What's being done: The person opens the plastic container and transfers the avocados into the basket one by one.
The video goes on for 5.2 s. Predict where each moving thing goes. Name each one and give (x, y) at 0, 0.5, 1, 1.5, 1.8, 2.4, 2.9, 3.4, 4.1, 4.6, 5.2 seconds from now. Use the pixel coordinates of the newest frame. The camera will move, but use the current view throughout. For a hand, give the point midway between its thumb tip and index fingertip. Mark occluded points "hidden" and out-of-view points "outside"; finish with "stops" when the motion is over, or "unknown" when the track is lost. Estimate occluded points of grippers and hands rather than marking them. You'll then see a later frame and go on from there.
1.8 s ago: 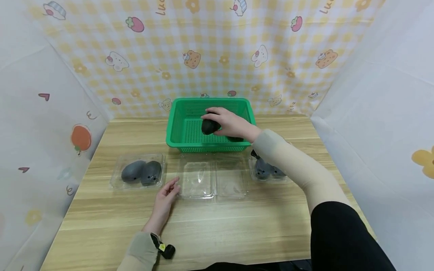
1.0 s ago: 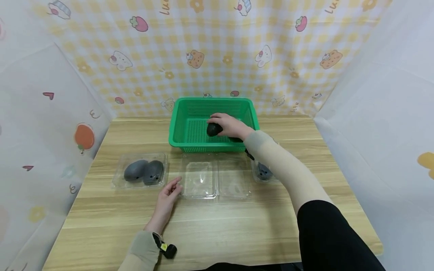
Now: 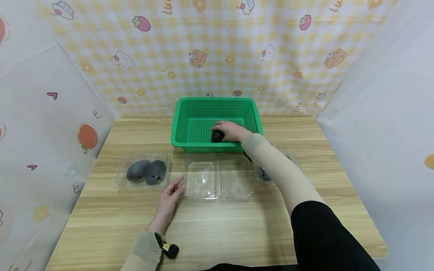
empty clear plastic clamshell container: (219, 178) (219, 178) (219, 178) (219, 178) (219, 178) (219, 178) (219, 178) (219, 178) (219, 178) (217, 179) (199, 171)
left hand: (180, 183) (180, 183) (180, 183) (180, 183) (180, 183) (180, 183) (180, 183) (181, 183) (182, 184) (178, 185) (154, 181)
right hand: (212, 136) (214, 138) (214, 139) (215, 138) (217, 138) (224, 132) (238, 145) (260, 165) (280, 173) (283, 170) unknown

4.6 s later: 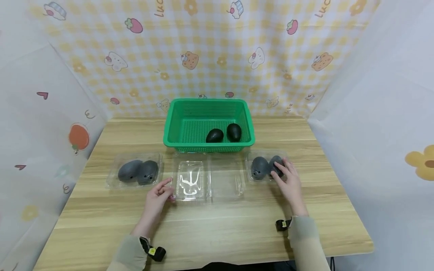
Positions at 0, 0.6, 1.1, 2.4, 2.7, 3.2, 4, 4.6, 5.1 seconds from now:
empty clear plastic clamshell container: (209, 178) (190, 170) (160, 145) (125, 131) (125, 138) stops
clear plastic clamshell container with two avocados: (269, 168) (269, 168) (269, 168) (269, 168) (269, 168) (269, 168) (269, 168) (265, 169) (252, 172)
left hand: (170, 185) (145, 180) (110, 160) (94, 149) (93, 152) (95, 157) (92, 156) (157, 167) (183, 177)

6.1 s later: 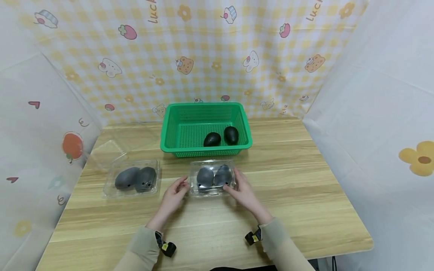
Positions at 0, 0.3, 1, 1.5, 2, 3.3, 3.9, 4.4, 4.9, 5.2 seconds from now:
right hand: (227, 178) (226, 177) (203, 188) (202, 188) (201, 186) (195, 185) (194, 185) (206, 183) (215, 183) (216, 182)

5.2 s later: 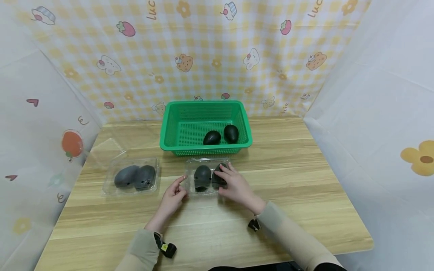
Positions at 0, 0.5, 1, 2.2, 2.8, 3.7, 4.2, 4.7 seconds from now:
clear plastic clamshell container with two avocados: (208, 177) (208, 176) (208, 177) (214, 182) (219, 187) (220, 191) (221, 190) hidden
left hand: (183, 185) (182, 184) (182, 184) (175, 177) (177, 173) (183, 191) (183, 187) unknown
right hand: (215, 181) (215, 179) (215, 174) (234, 163) (248, 178) (252, 192) (252, 185) unknown

